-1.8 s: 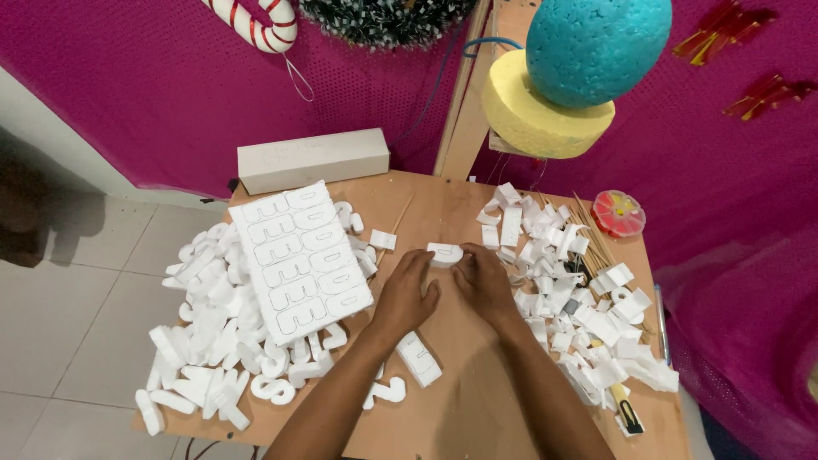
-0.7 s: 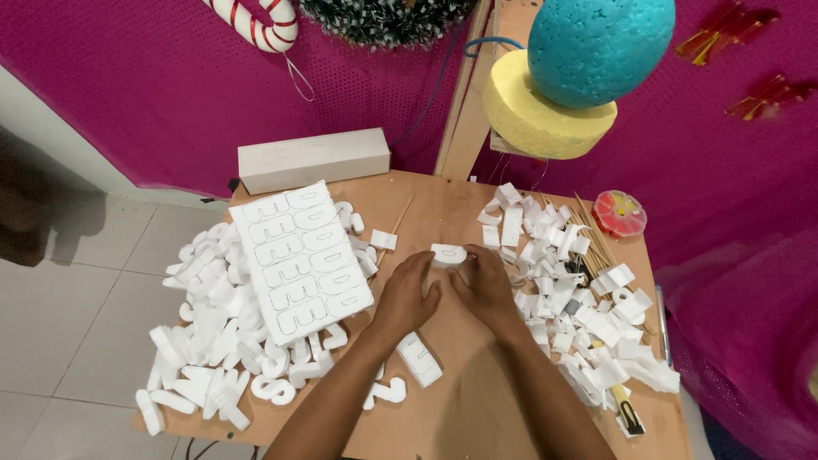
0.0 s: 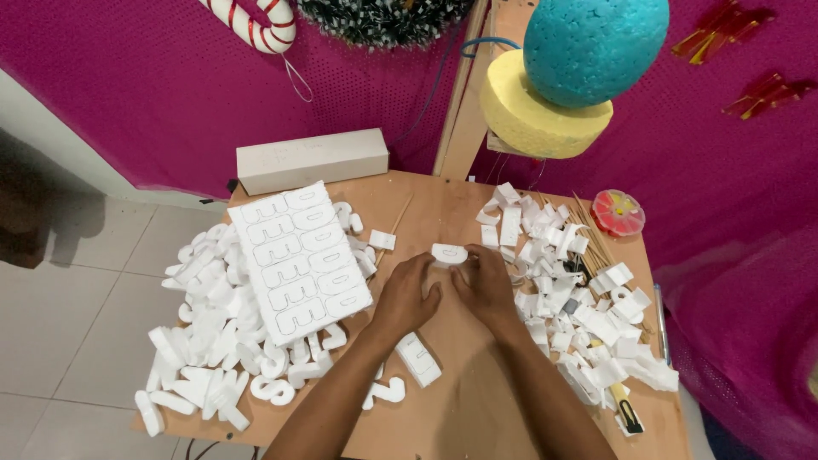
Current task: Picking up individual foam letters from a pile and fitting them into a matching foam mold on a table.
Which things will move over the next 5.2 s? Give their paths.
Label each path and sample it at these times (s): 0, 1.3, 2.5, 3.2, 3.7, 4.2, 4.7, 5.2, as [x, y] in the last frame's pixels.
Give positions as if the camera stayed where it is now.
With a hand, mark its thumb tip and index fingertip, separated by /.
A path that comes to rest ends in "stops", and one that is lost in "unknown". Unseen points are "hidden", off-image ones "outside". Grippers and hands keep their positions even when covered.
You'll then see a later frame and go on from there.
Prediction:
left hand: [435, 286]/[432, 257] [437, 295]/[435, 287] [435, 298]/[437, 289] [435, 296]/[436, 287] [435, 296]/[438, 287] [433, 294]/[437, 283] [433, 293]/[439, 271] [433, 292]/[440, 256]

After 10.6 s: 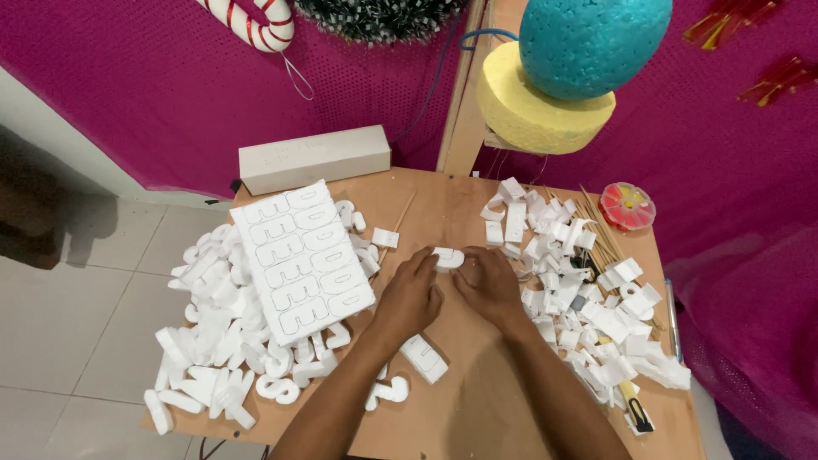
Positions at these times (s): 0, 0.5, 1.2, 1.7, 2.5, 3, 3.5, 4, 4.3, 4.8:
white foam letter D: [447, 258] [448, 276] [478, 300] [485, 304] [495, 309] [490, 308] [485, 296] [455, 300] stops
left hand: [432, 289]/[436, 256] [433, 295]/[440, 270] [477, 326]/[472, 295] [481, 329]/[481, 304] [486, 332]/[486, 303] [484, 331]/[477, 289] [480, 319]/[473, 289] [438, 301]/[433, 278] [423, 291]/[426, 265] [402, 284]/[407, 266]
right hand: [454, 274]/[463, 253] [459, 291]/[461, 264] [485, 315]/[491, 278] [488, 317]/[495, 283] [508, 307]/[509, 293] [537, 290]/[529, 279] [472, 325]/[494, 273] [452, 323]/[459, 279] [452, 320]/[465, 278] [450, 321]/[460, 283]

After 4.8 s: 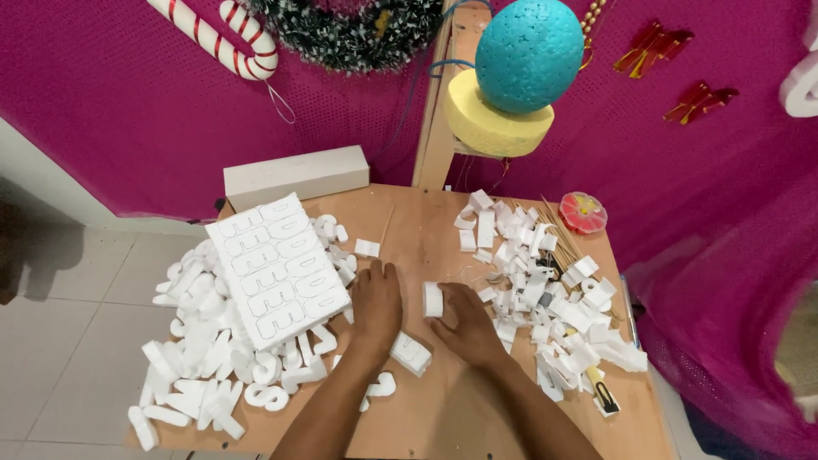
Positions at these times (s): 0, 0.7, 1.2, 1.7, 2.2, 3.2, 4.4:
white foam letter D: [433, 299] [433, 286] [432, 280] [432, 278] [431, 278] [431, 276] [430, 269]
thin wooden skewer: [385, 235] [408, 241] [418, 241] stops
small rectangular white foam piece: [367, 248] [390, 255] [399, 257] stops
left hand: [383, 291]/[387, 274] [410, 308]/[412, 278] [415, 316]/[416, 281] [416, 320]/[418, 286] [416, 318]/[416, 278] [416, 320]/[419, 277] [414, 320]/[417, 289]
right hand: [431, 321]/[438, 286] [434, 306]/[443, 277] [434, 300]/[444, 273] [431, 299]/[440, 278] [439, 299]/[440, 288] [439, 296]/[438, 285] [440, 289]/[439, 281]

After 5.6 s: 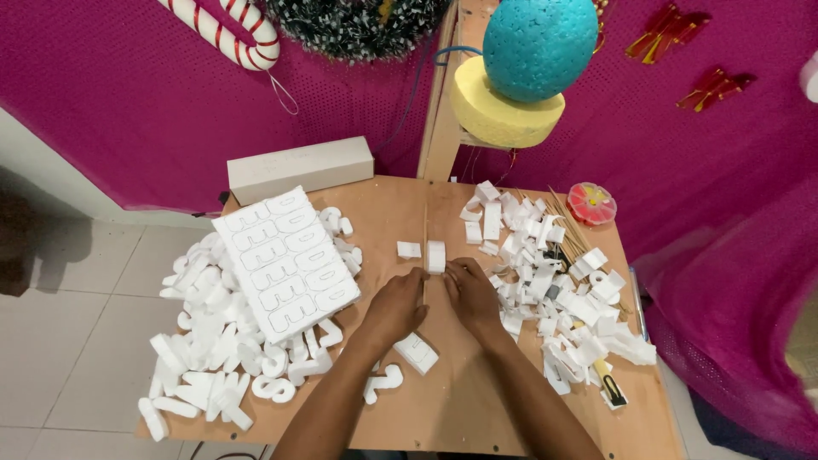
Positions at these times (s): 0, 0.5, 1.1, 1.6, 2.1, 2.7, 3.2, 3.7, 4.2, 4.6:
right hand: [446, 276]/[445, 267] [446, 275]/[444, 265] [446, 272]/[445, 263] [446, 270]/[445, 260] [446, 268]/[446, 258] [446, 267]/[445, 256] [447, 264]/[445, 254] stops

